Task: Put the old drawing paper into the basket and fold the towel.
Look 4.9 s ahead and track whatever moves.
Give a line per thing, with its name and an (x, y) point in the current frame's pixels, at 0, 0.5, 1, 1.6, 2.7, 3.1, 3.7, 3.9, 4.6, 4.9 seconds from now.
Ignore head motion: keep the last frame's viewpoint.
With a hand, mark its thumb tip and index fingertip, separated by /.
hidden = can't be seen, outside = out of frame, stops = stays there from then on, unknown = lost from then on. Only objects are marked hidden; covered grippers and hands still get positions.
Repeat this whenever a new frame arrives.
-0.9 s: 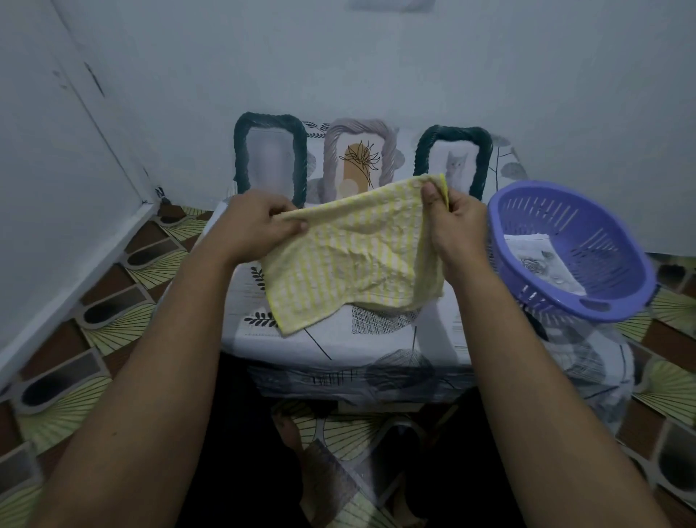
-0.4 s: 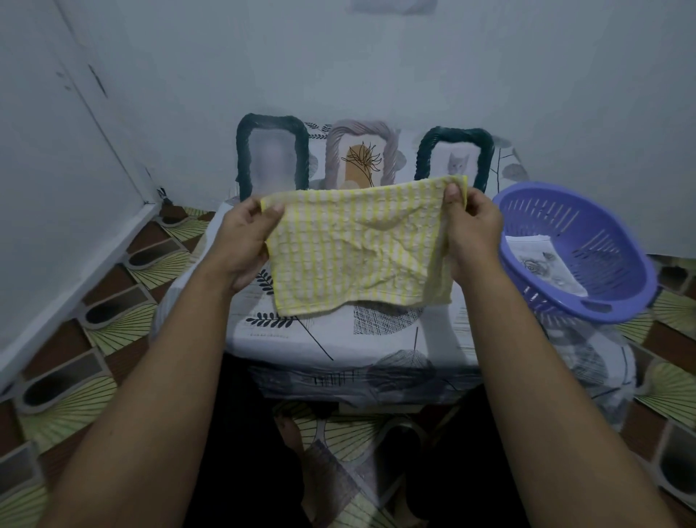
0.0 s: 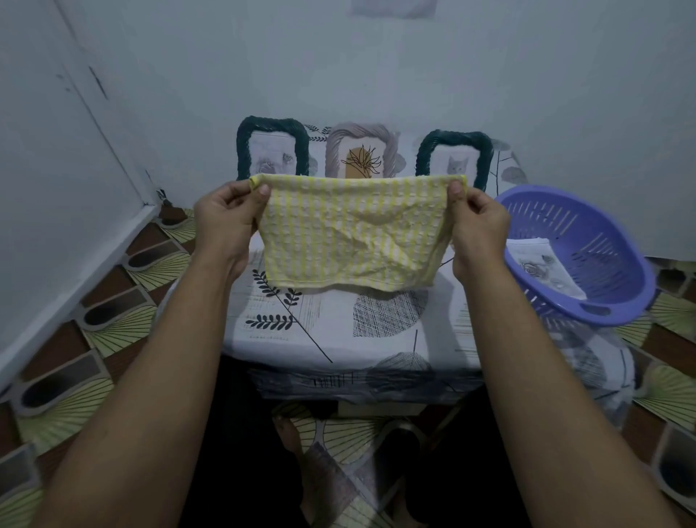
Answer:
yellow checked towel: (355, 232) (344, 247) (356, 259) (359, 251) (321, 251) (340, 250) (346, 252) (338, 240) (337, 257) (342, 247)
left hand: (268, 191)/(263, 186) (285, 184)/(275, 192) (352, 191)/(355, 182) (351, 192)/(350, 187) (296, 177)/(307, 183) (289, 203)/(297, 190) (346, 191)/(350, 194) (327, 170)/(329, 176) (347, 207)/(347, 207) (329, 227)/(316, 220)
right hand: (453, 184)/(445, 191) (408, 190)/(411, 205) (363, 186)/(356, 192) (416, 170)/(369, 177) (360, 229)/(367, 230) (369, 215)/(390, 175) (364, 227)/(376, 198) (370, 260)/(371, 266) (367, 220)/(367, 207) (384, 205)/(380, 210)

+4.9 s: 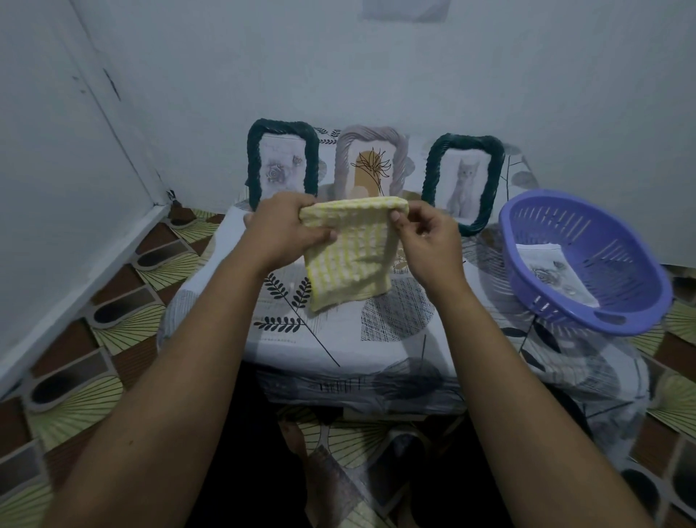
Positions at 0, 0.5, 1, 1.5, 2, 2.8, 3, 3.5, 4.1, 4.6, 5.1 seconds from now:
yellow checked towel: (351, 250) (363, 197) (368, 289) (371, 276) (366, 279) (375, 284) (373, 284) (329, 293) (248, 266) (242, 260) (240, 259)
left hand: (338, 230)/(326, 223) (331, 191)/(329, 178) (345, 293)/(352, 287) (346, 249)/(338, 258) (339, 259)/(319, 237) (373, 276)/(366, 250) (367, 276)/(356, 253) (313, 259)/(313, 277) (223, 252)/(217, 252) (275, 262)/(268, 239) (273, 257)/(263, 233)
right hand: (394, 209)/(390, 214) (404, 191)/(399, 183) (400, 276)/(403, 285) (399, 263)/(406, 271) (401, 265)/(411, 263) (392, 265)/(402, 272) (387, 261)/(395, 263) (335, 248)/(337, 228) (313, 273)/(322, 251) stops

